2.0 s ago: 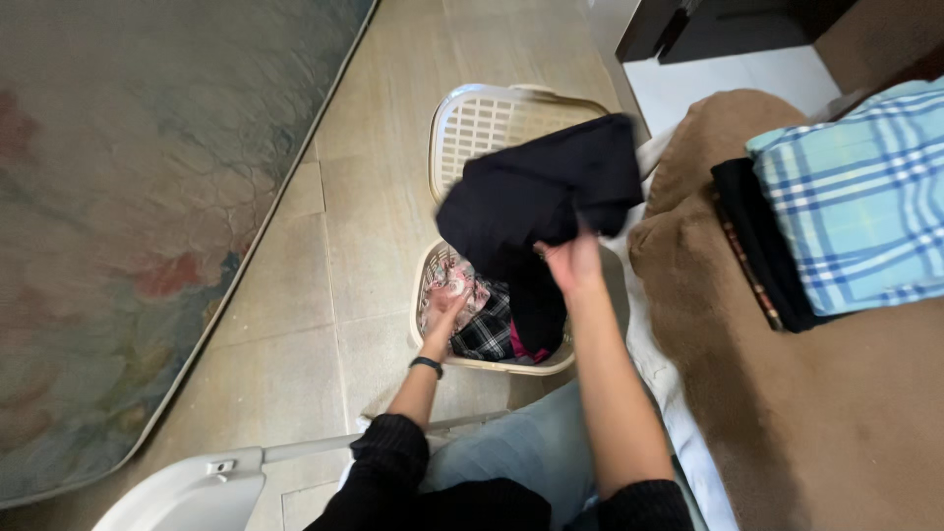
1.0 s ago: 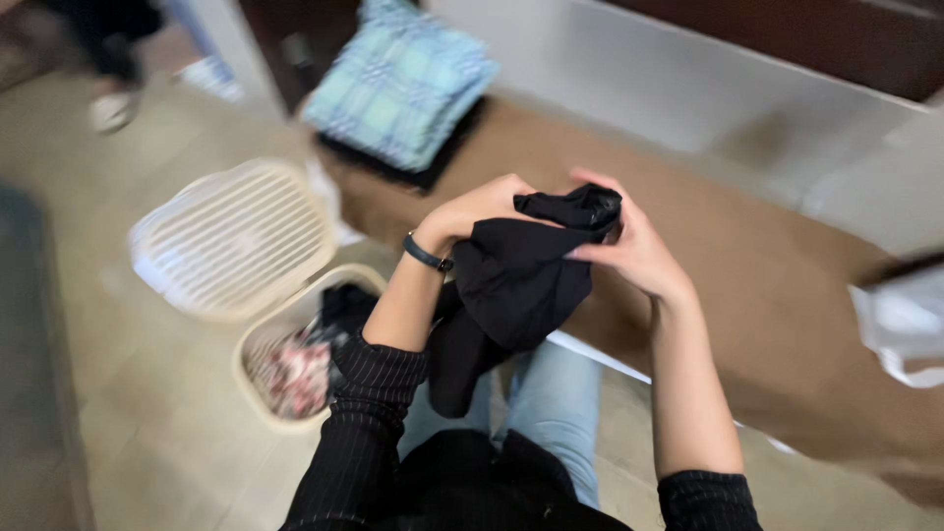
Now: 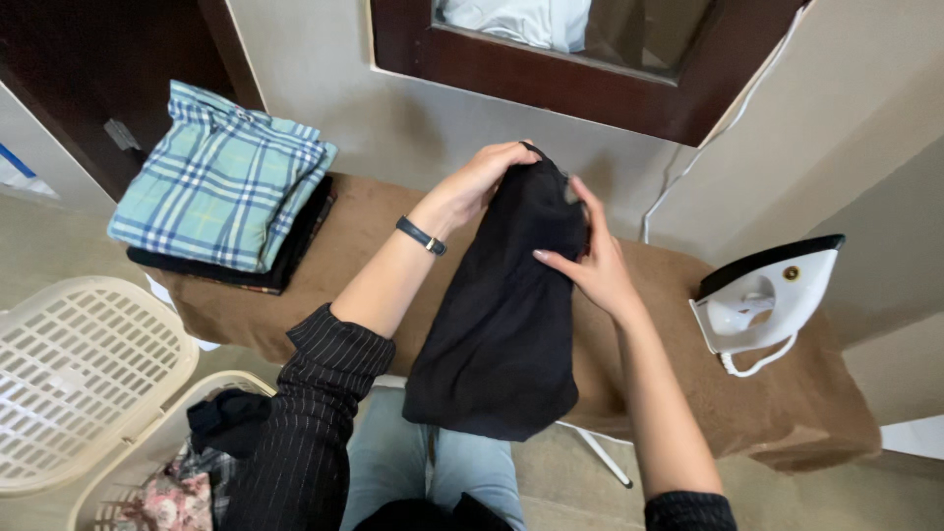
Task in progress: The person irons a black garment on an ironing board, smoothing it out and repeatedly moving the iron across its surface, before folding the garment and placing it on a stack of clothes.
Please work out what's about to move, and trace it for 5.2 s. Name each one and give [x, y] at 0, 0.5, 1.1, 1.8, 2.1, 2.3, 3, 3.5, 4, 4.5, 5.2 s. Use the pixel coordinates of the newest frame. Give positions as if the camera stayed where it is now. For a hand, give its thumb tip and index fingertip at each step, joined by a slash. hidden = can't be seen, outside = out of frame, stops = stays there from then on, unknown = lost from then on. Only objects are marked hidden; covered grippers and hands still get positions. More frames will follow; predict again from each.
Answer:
black skirt: [504, 302] [496, 254] [496, 267] [489, 349] [492, 343] [487, 340] [483, 334] [473, 327] [471, 328] [482, 337] [498, 336]
left hand: [541, 159]/[542, 166] [443, 72]/[450, 88] [377, 60]/[379, 59] [492, 254]/[496, 241] [518, 282]/[518, 261] [516, 277]/[519, 257] [508, 273]/[509, 260] [530, 333]/[529, 306] [533, 337]/[521, 330] [521, 334]/[509, 319] [445, 241]/[439, 229]
right hand: [533, 250]/[578, 175] [656, 250]/[627, 238] [667, 269]/[675, 265] [542, 289]/[548, 273] [544, 287]/[549, 274] [542, 283]/[549, 268] [532, 311]/[531, 293] [526, 303]/[525, 297] [531, 274]/[534, 273] [568, 258]/[573, 237] [618, 269]/[614, 281]

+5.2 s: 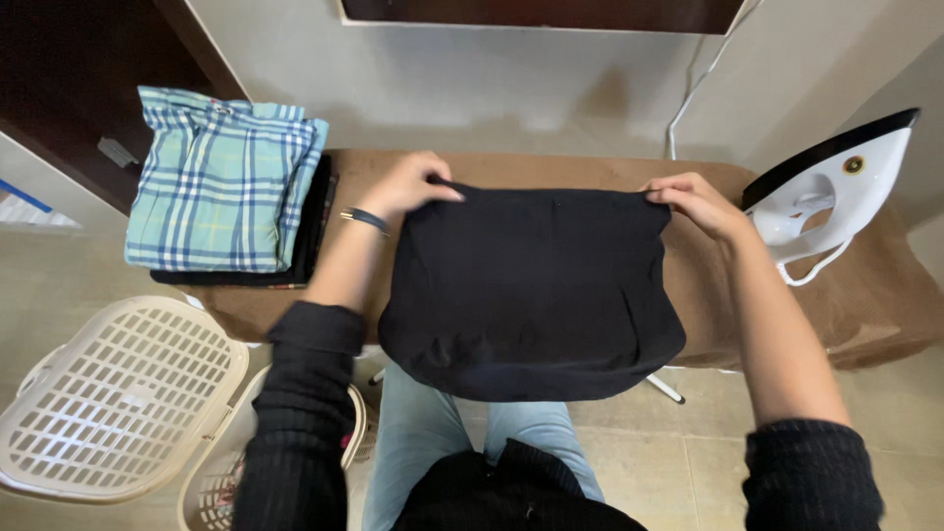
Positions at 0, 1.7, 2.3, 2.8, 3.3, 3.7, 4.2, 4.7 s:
black skirt: [531, 288] [885, 203] [580, 260] [579, 255] [545, 265] [544, 267] [537, 264] [537, 264]
white electric iron: [826, 195] [826, 195] [826, 195] [826, 195] [826, 195] [826, 195] [817, 196] [543, 199]
right hand: [649, 195]/[645, 209] [846, 230]/[816, 181] [556, 306]/[556, 293] [736, 315]/[776, 334] [709, 319]/[706, 316] [710, 351]/[729, 367] [825, 194]/[849, 187] [513, 192]/[557, 172]

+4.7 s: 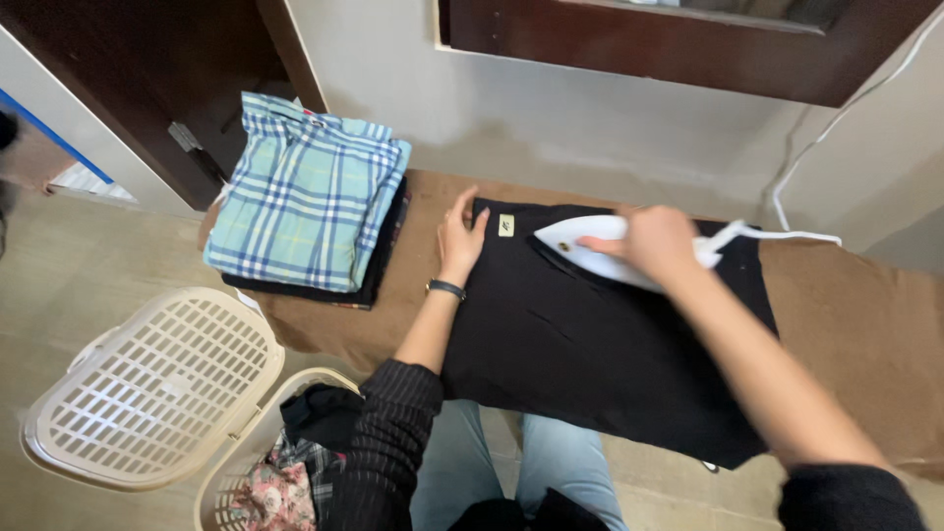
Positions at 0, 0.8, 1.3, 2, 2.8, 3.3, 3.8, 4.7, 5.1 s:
white electric iron: [619, 251] [577, 251] [669, 271] [731, 272] [772, 268] [798, 280] [669, 296] [762, 318] [704, 299]
left hand: [483, 211]/[469, 190] [483, 217]/[465, 203] [484, 218]/[467, 210] [483, 216]/[472, 199] [480, 215]/[472, 207] [480, 213]/[470, 206] [502, 290]/[486, 250] [511, 312]/[480, 262] [511, 310]/[481, 260]
right hand: [593, 241]/[639, 226] [533, 210]/[577, 216] [637, 221]/[676, 234] [708, 220]/[747, 236] [762, 217]/[806, 231] [797, 228]/[844, 245] [647, 276]/[707, 271] [721, 299]/[769, 286] [665, 289]/[701, 266]

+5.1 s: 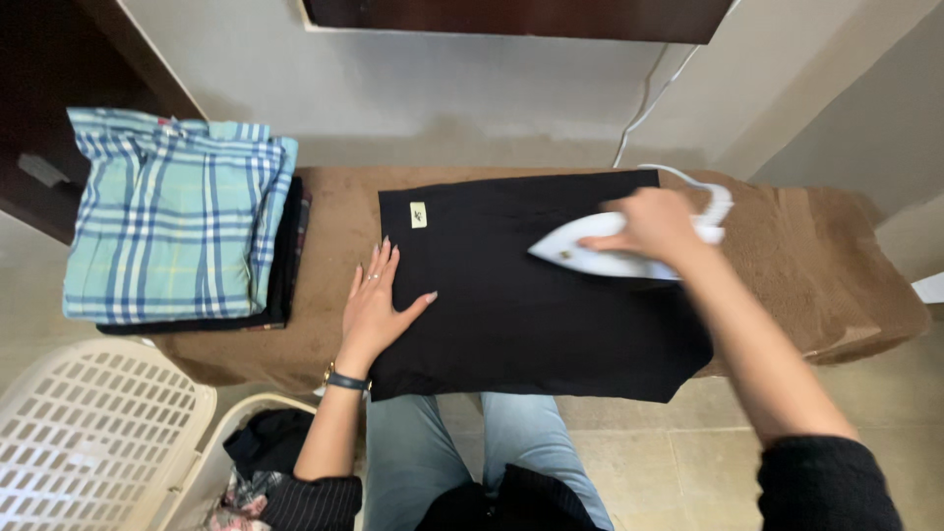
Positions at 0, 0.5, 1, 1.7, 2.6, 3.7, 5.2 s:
white electric iron: [617, 248] [533, 260] [618, 253] [668, 225] [690, 210] [509, 286] [793, 195]
left hand: [435, 296]/[396, 249] [437, 296]/[397, 250] [437, 296]/[399, 250] [432, 229]/[424, 200] [428, 227]/[416, 199] [428, 331]/[396, 270] [396, 277]/[363, 269]
right hand: [578, 246]/[610, 216] [493, 271]/[517, 236] [580, 243]/[620, 222] [638, 177]/[686, 184] [669, 163]/[708, 170] [470, 293]/[501, 259] [822, 206]/[806, 219]

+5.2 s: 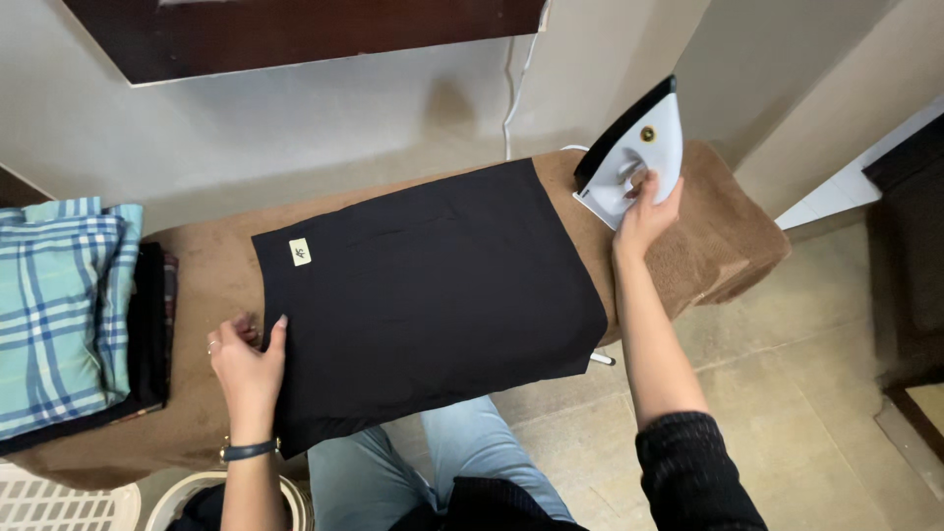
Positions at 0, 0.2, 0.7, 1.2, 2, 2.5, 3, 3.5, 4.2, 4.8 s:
black skirt: [428, 295] [428, 295] [426, 302] [430, 313] [414, 286] [418, 289] [416, 287] [414, 288] [415, 280] [411, 273]
left hand: [287, 322]/[250, 322] [286, 319]/[251, 318] [280, 289]/[282, 298] [253, 299]/[251, 287] [249, 264]/[226, 246] [280, 328]/[256, 279] [255, 249]/[242, 218] [248, 272]/[206, 247] [274, 328]/[255, 330] [263, 328]/[237, 330]
right hand: [660, 164]/[652, 179] [654, 171]/[653, 179] [572, 236]/[575, 236] [548, 228]/[552, 216] [506, 179]/[519, 162] [532, 234]/[550, 233] [493, 161]/[511, 133] [499, 180]/[528, 151] [579, 278]/[599, 283] [650, 162]/[643, 162]

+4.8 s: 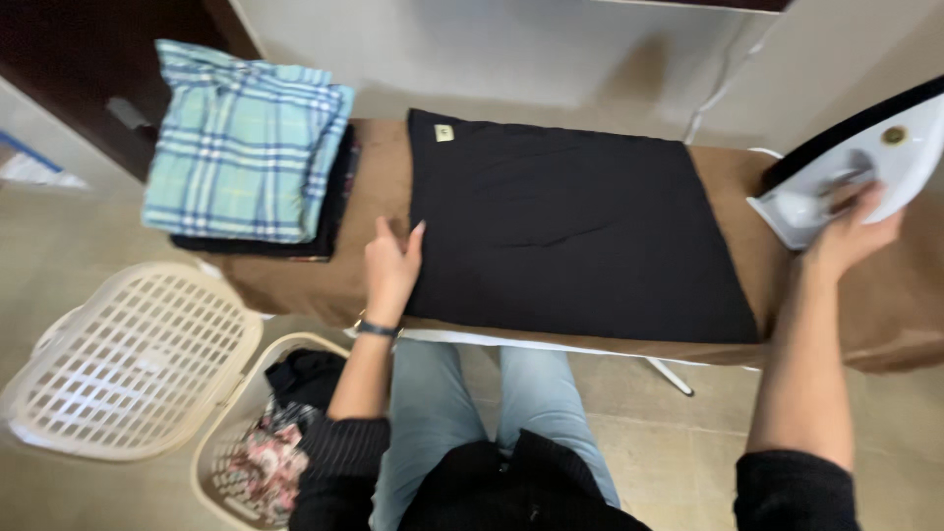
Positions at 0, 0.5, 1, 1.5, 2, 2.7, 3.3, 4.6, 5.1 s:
white electric iron: [848, 170] [529, 247] [519, 222] [688, 229] [699, 229] [752, 222] [527, 273] [768, 281] [723, 254]
left hand: [421, 227]/[398, 221] [416, 224]/[407, 240] [415, 229]/[407, 238] [417, 224]/[409, 239] [416, 223]/[409, 239] [416, 222]/[407, 240] [422, 240]/[414, 231] [419, 247]/[407, 246] [421, 247]/[410, 245]
right hand: [878, 185]/[864, 184] [522, 237]/[564, 220] [498, 210]/[532, 186] [675, 202]/[734, 216] [679, 199]/[739, 212] [740, 184]/[807, 208] [507, 280]/[530, 244] [726, 275]/[780, 263] [687, 249]/[746, 242]

